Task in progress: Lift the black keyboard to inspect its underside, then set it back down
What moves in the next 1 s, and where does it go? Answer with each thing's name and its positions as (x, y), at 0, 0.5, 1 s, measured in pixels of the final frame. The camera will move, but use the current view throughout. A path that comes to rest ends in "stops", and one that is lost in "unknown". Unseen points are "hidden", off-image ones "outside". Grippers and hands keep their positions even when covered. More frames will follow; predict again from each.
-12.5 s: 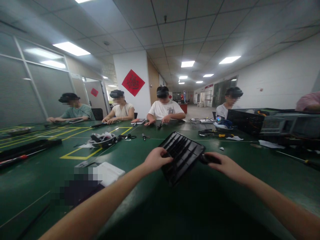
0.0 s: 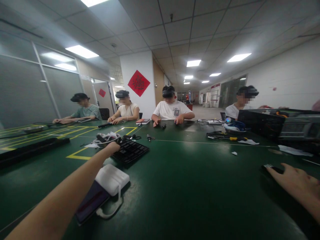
small black handheld device: (273, 170) (267, 169) (262, 168)

